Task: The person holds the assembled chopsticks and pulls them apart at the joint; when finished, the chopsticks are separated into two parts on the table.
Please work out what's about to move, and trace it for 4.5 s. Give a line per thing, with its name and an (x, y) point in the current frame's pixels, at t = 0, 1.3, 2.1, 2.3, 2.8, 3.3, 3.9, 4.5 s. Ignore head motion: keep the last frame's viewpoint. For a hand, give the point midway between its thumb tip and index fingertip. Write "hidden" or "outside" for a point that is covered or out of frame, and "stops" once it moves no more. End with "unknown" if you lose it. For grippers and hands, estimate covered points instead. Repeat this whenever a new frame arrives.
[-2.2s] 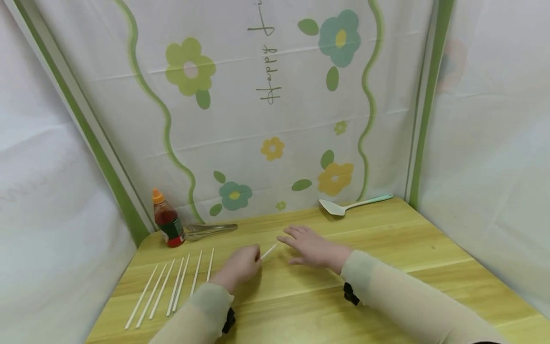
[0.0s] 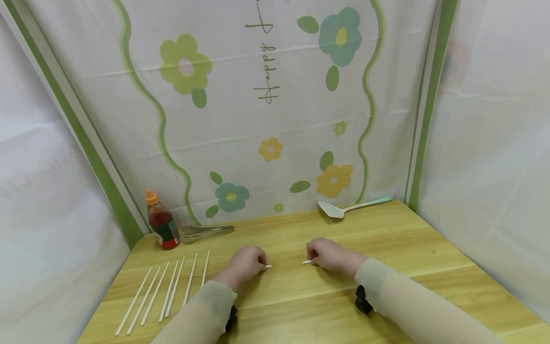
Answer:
white chopstick: (205, 272) (201, 275) (273, 255) (275, 255) (277, 254) (250, 261) (257, 273) (255, 274)
white chopstick tip half: hidden hidden hidden hidden hidden (311, 247) (316, 266) (316, 267)
left hand: (265, 271) (203, 272) (273, 257) (277, 259) (277, 257) (256, 265) (260, 278) (252, 267)
right hand: (311, 264) (312, 264) (276, 258) (279, 259) (282, 256) (308, 251) (314, 271) (314, 271)

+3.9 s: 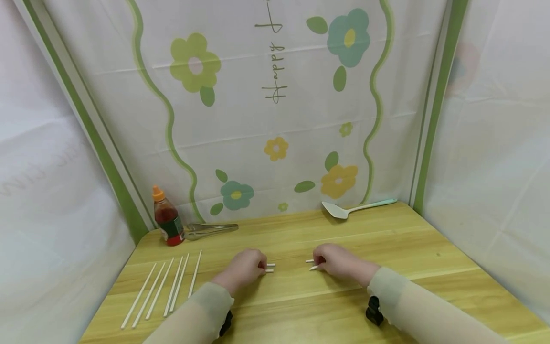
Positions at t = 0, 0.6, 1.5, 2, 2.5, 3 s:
white chopstick: (194, 274) (194, 274) (223, 259) (239, 250) (276, 259) (282, 267)
white chopstick tip half: (321, 266) (319, 266) (315, 268) (311, 272) stops
left hand: (264, 276) (256, 265) unknown
right hand: (318, 270) (318, 270) (318, 270) (305, 264) (281, 265) (282, 275)

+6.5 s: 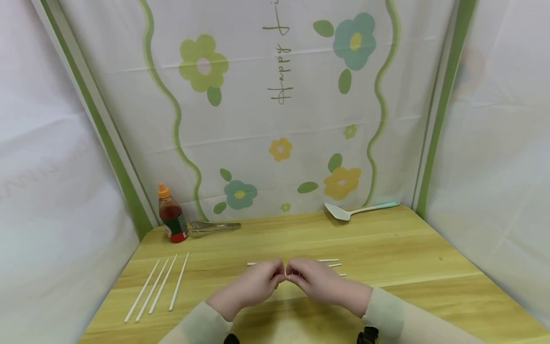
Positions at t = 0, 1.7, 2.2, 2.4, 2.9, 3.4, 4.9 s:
white chopstick: (285, 276) (262, 284) stops
white chopstick: (179, 282) (179, 282) (179, 280) (179, 280) (218, 253) (289, 272) (261, 289)
left hand: (285, 284) (262, 284) unknown
right hand: (285, 283) (326, 290) (326, 290) (326, 290) (309, 276) (289, 280) (324, 292)

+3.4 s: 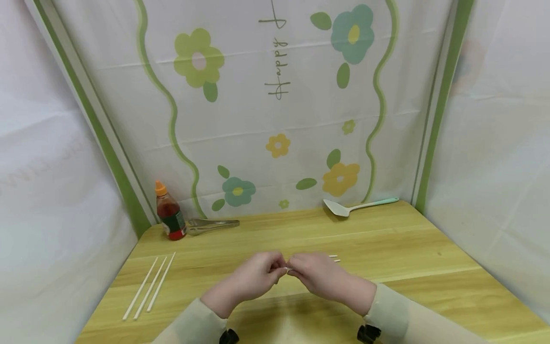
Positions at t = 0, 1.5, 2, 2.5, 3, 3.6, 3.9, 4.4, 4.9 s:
white chopstick: (286, 269) (259, 286) (259, 290) stops
white chopstick: (161, 282) (161, 282) (161, 282) (174, 276) (184, 272) (282, 278) (286, 276) (287, 275) (248, 242)
white chopstick tip half: hidden (324, 281) (331, 291) (331, 293) (330, 292) hidden hidden hidden (326, 288)
left hand: (286, 276) (260, 290) (256, 290) unknown
right hand: (287, 277) (322, 288) (329, 295) (329, 296) (323, 290) (285, 282) (288, 287) (289, 282) (313, 241)

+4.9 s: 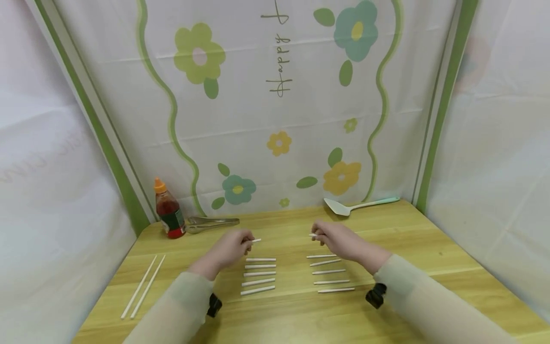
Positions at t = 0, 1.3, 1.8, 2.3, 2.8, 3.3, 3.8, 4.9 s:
white chopstick: (248, 242) (259, 252) stops
white chopstick: (148, 286) (148, 286) (150, 282) (171, 257) (269, 252) (276, 261) (247, 291) (253, 302)
white chopstick tip half: (321, 235) (316, 250) (312, 248) (319, 252) stops
white chopstick tip half: hidden hidden hidden hidden hidden hidden (324, 281) (334, 304)
left hand: (253, 248) (242, 243) (150, 274) (179, 257) (266, 257) (271, 266) (256, 298) (130, 298)
right hand: (314, 241) (315, 254) (315, 252) (309, 248) (267, 254) (281, 262) (321, 288) (333, 310)

